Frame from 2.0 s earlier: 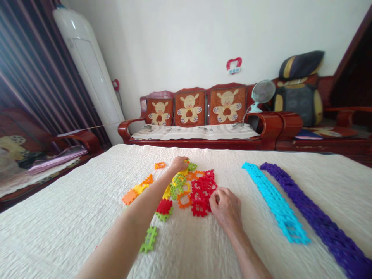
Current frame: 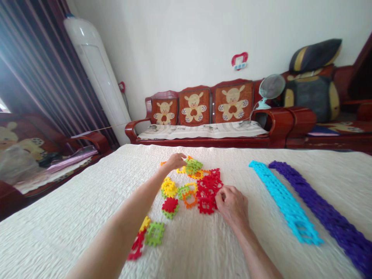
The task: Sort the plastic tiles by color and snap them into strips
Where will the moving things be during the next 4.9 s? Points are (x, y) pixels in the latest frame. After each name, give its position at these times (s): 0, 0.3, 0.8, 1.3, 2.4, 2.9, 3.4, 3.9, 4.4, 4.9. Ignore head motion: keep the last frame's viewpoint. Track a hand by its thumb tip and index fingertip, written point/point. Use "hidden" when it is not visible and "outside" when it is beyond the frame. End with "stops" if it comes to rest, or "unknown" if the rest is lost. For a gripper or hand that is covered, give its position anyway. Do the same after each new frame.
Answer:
green frame tile: (145, 207) (145, 207) (145, 207) (145, 207) (145, 207) (145, 207) (144, 204) (167, 175) stops
left hand: (184, 165)/(186, 160) (158, 190)/(160, 189) (166, 197)/(164, 189) (155, 187)/(153, 178) (175, 186)/(176, 185) (164, 179)/(164, 178) (149, 206)/(152, 195) (167, 211)/(162, 202) (172, 215)/(175, 198) (166, 204)/(172, 190)
right hand: (221, 193)/(219, 196) (222, 193)/(221, 196) (241, 215)/(239, 209) (244, 222)/(241, 216) stops

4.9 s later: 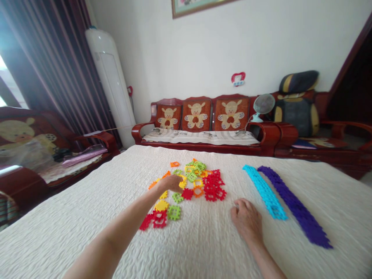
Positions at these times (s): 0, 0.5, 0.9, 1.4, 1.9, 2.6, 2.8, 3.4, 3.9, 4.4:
green square lattice tile: (174, 212) (174, 212) (177, 212) (193, 179) stops
red cut-out tile: (160, 219) (160, 219) (160, 219) (160, 219) (160, 217) (178, 199) (182, 194) stops
left hand: (180, 194)/(183, 184) (180, 184)/(186, 171) (176, 223)/(181, 207) (178, 189)/(179, 177) (164, 218)/(165, 205) (192, 185)/(192, 181) (191, 175)/(192, 178) (190, 174)/(193, 175) stops
right hand: (238, 207)/(235, 203) (237, 207)/(235, 203) (237, 207)/(235, 203) (237, 206)/(235, 203) (237, 206)/(235, 203) (238, 207)/(235, 204) (235, 193)/(230, 191) (221, 175)/(217, 171) (224, 173)/(223, 169) (217, 178)/(214, 176)

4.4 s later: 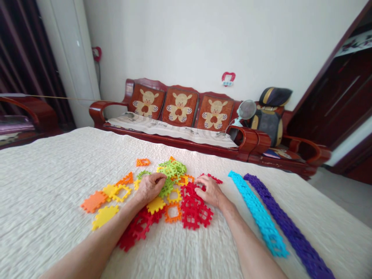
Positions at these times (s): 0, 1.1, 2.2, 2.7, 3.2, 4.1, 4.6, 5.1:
red patterned tile: (201, 190) (211, 189) (211, 189) (211, 189) (211, 189) (205, 187) hidden hidden
red toothed tile: hidden hidden (200, 201) (205, 195) (212, 176) stops
right hand: (200, 188)/(196, 184) (218, 179)/(215, 172) (213, 176)/(212, 170) (212, 200)/(199, 191) (217, 181)/(212, 178) (204, 190)/(201, 182) (194, 185)/(195, 180) (195, 190)/(193, 189)

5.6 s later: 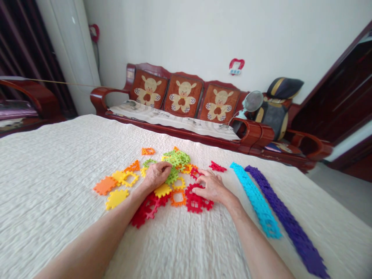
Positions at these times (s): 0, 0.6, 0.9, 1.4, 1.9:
red window tile: (205, 201) (203, 190) (203, 185) (216, 167) (216, 166)
left hand: (169, 168)/(172, 169) (168, 165)/(171, 164) (159, 155)/(161, 155) (165, 164)/(167, 164) (166, 166)/(168, 167)
right hand: (194, 191)/(197, 187) (198, 181)/(199, 184) (198, 179)/(200, 180) (218, 168)/(215, 165) (217, 170)/(218, 163)

